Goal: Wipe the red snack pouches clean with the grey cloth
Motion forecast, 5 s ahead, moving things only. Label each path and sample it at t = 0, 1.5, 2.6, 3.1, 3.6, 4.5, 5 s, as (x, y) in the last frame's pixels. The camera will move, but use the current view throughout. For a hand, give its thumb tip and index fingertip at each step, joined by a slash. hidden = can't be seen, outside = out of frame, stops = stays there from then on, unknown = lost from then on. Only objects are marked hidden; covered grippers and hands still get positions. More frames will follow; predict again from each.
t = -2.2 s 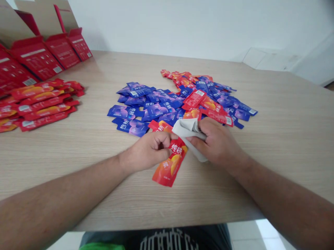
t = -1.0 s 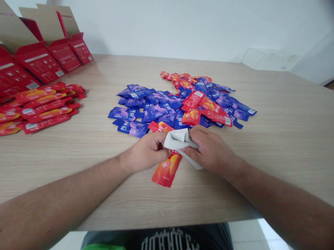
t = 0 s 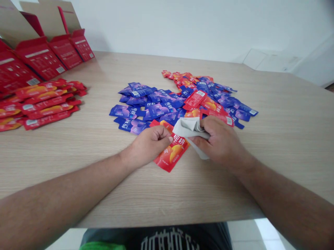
red snack pouch: (174, 151) (170, 160) (173, 153) (176, 140) (169, 143) (174, 137) (175, 132)
grey cloth: (189, 130) (178, 147) (182, 140) (171, 164) (182, 141) (173, 161) (177, 146)
left hand: (173, 140)/(168, 145) (176, 140)/(169, 144) (174, 139)/(169, 142) (173, 134)/(167, 140) (171, 132)/(164, 135) (171, 135)/(165, 139) (171, 135)/(166, 139)
right hand: (192, 134)/(199, 132) (185, 151)/(188, 147) (185, 149)/(189, 145) (183, 159)/(183, 155) (185, 151)/(187, 146) (184, 157)/(184, 154) (185, 153)/(186, 149)

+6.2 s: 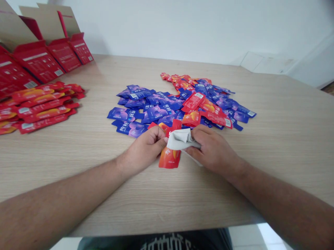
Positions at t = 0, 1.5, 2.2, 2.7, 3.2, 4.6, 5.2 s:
red snack pouch: (171, 153) (169, 159) (169, 161) (169, 160) (169, 157) (169, 165) (173, 146)
grey cloth: (182, 140) (180, 145) (180, 146) (180, 146) (181, 143) (184, 142) (171, 166)
left hand: (171, 138)/(165, 143) (170, 138)/(165, 143) (171, 138)/(166, 143) (171, 139)/(165, 143) (171, 139)/(166, 143) (173, 153)/(168, 153) (172, 144)/(166, 147)
right hand: (185, 150)/(189, 147) (184, 152)/(188, 148) (184, 152)/(187, 148) (184, 152)/(187, 149) (184, 151)/(188, 147) (185, 145)/(192, 142) (181, 166)/(184, 163)

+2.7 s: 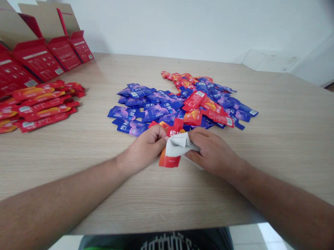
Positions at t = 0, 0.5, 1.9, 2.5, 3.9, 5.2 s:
red snack pouch: (170, 159) (170, 156) (170, 163) (174, 144) (172, 155) (174, 147)
grey cloth: (181, 144) (182, 142) (185, 141) (172, 165) (187, 134) (203, 125)
left hand: (172, 137)/(166, 142) (172, 138)/(166, 142) (173, 151)/(168, 152) (173, 143)/(166, 146) (173, 145)/(166, 147) (170, 137)/(164, 139)
right hand: (185, 151)/(187, 147) (185, 149)/(189, 146) (186, 144)/(193, 141) (182, 165)/(185, 162) (187, 145)/(192, 142) (201, 118)/(197, 118)

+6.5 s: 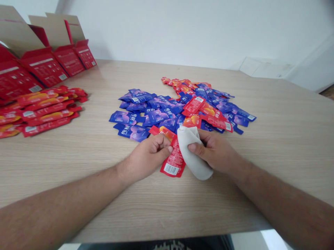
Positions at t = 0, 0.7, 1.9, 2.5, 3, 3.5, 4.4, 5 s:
red snack pouch: (175, 156) (169, 149) (173, 162) (171, 164) (171, 159) (170, 163) (174, 145) (173, 144)
grey cloth: (192, 151) (177, 160) (189, 138) (182, 148) (186, 143) (181, 149) (172, 169) (172, 170)
left hand: (173, 147)/(168, 152) (173, 149)/(166, 153) (172, 154)/(167, 157) (173, 152)/(167, 155) (173, 149)/(168, 153) (174, 149)/(169, 152) (170, 143)/(164, 148) (168, 141)/(163, 146)
right hand: (186, 147)/(182, 140) (186, 159)/(188, 156) (187, 145)/(196, 144) (186, 154)/(190, 151) (186, 152)/(191, 150) (186, 156)/(190, 153) (183, 169)/(182, 165) (183, 169)/(182, 165)

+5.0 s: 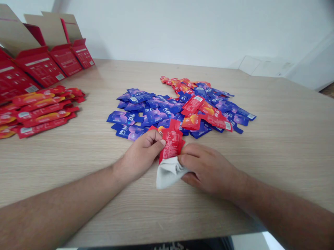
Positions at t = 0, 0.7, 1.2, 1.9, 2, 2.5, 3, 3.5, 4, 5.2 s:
red snack pouch: (172, 144) (171, 144) (171, 139) (171, 157) (171, 158) (172, 158) (172, 160) (173, 146) (172, 148) (172, 144)
grey cloth: (170, 172) (170, 173) (177, 153) (183, 144) (183, 144) (189, 135) (184, 145) (175, 162) (172, 169) (178, 157)
left hand: (167, 142)/(161, 146) (167, 141)/(161, 145) (167, 142)/(161, 145) (169, 146)/(164, 149) (170, 147)/(164, 150) (172, 151)/(166, 155) (173, 151)/(166, 154) (171, 147)/(166, 152) (169, 144)/(163, 149) (172, 150)/(166, 154)
right hand: (182, 170)/(181, 166) (182, 170)/(181, 167) (185, 161)/(185, 157) (186, 154)/(189, 151) (187, 152)/(190, 149) (188, 145)/(194, 143) (186, 150)/(191, 147) (184, 165)/(185, 163) (183, 173)/(181, 170) (186, 156)/(188, 153)

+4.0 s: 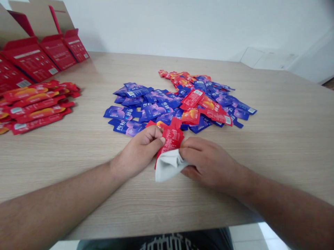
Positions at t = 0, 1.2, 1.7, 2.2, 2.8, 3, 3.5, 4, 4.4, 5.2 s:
red snack pouch: (170, 143) (170, 139) (170, 153) (165, 168) (168, 156) (167, 163) (168, 157) (165, 166) (168, 158) (170, 157)
grey cloth: (170, 164) (176, 152) (187, 132) (176, 153) (181, 141) (178, 147) (181, 140) (177, 150) (181, 141) (185, 135)
left hand: (167, 139)/(161, 144) (170, 145)/(164, 149) (170, 145)/(165, 149) (171, 145)/(164, 149) (171, 145)/(164, 149) (171, 145)/(165, 149) (171, 146)/(164, 149) (171, 146)/(165, 150) stops
right hand: (181, 168)/(179, 165) (184, 151)/(187, 148) (185, 142)/(190, 140) (184, 153)/(187, 150) (185, 149)/(189, 147) (184, 152)/(188, 151) (185, 148)/(190, 147) (184, 151)/(189, 150) (186, 147)/(190, 146) (186, 143)/(192, 142)

